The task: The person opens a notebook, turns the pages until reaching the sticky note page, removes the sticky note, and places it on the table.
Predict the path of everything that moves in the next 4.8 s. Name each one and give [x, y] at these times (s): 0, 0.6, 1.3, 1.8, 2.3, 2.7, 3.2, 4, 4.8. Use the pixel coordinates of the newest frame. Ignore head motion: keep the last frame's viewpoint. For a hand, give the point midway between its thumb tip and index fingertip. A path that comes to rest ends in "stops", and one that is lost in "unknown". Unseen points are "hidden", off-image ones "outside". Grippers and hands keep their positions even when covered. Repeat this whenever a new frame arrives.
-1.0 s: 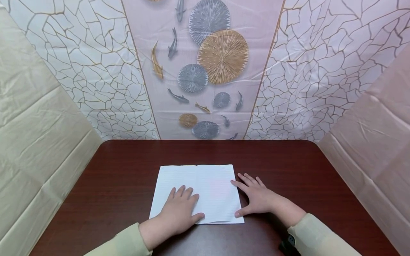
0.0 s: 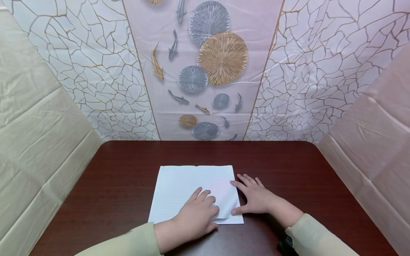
left hand: [219, 219] [217, 213] [216, 210] [212, 207] [205, 195] [195, 188] [180, 189] [160, 203] [155, 216]

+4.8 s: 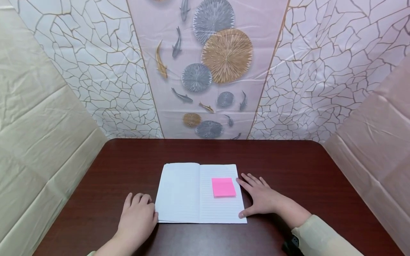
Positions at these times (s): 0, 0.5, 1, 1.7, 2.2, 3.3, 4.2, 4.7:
left hand: [158, 214] [158, 217] [159, 213] [194, 196] [208, 198] stops

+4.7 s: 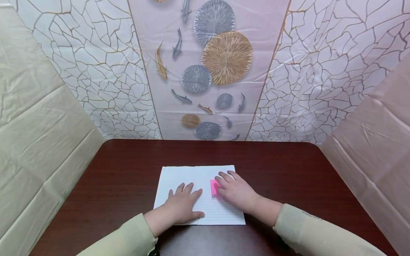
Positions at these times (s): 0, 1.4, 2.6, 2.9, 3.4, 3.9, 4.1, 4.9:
pink sticky note: [217, 188] [221, 178] [229, 174] [233, 173] [238, 171] [244, 170] [246, 171] [249, 173]
right hand: [225, 188] [226, 178] [238, 170] [241, 170] [246, 167] [251, 166] [252, 167] [258, 175]

